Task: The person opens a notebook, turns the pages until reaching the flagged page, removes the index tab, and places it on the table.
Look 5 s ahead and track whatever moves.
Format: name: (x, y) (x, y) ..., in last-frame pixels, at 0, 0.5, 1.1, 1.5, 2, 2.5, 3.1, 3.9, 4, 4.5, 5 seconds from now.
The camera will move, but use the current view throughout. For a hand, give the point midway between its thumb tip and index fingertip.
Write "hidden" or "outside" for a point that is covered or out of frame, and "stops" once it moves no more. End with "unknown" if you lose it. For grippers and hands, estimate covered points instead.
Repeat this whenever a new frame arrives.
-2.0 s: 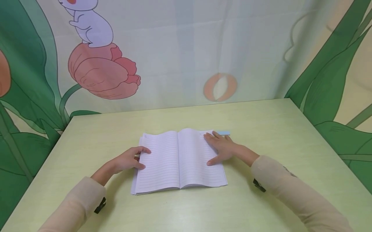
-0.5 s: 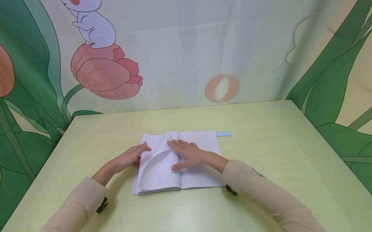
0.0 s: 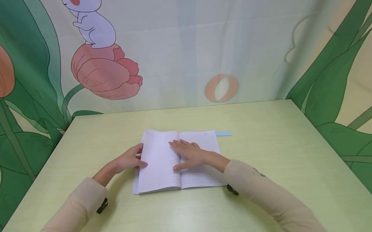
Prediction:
right hand: (173, 151) (193, 147) (207, 142) (208, 142) (207, 142) (201, 143) unknown

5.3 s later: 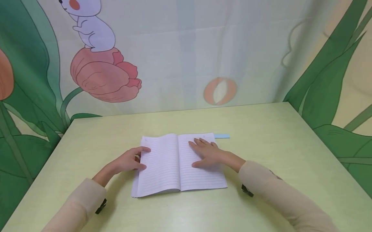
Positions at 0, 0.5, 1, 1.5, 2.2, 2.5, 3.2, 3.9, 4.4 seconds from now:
right hand: (190, 149) (207, 147) unknown

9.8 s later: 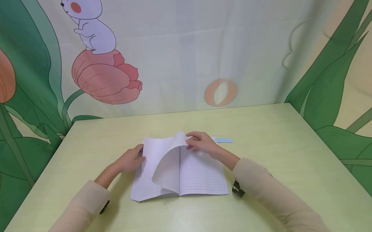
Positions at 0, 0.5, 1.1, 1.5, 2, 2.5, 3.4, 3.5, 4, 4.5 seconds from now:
left hand: (148, 148) (148, 141) (155, 157) (156, 157) unknown
right hand: (186, 137) (173, 152) (187, 151) (205, 149) (198, 151) (187, 147) (170, 156) (170, 156) (179, 152) (198, 133)

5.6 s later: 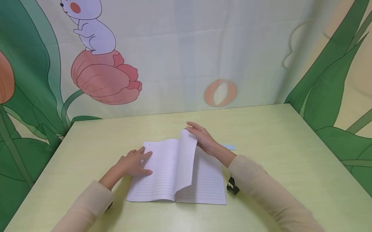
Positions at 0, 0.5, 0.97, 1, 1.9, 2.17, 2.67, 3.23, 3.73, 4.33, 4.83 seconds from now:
open lined notebook: (177, 171) (179, 169) (181, 164) stops
light blue index tab: (228, 147) (228, 147) (228, 147) (228, 147) (228, 147) (228, 147) (228, 147) (218, 134) (215, 134) stops
right hand: (188, 125) (178, 135) (173, 149) (173, 150) (177, 156) (185, 158) (204, 147) (215, 134) stops

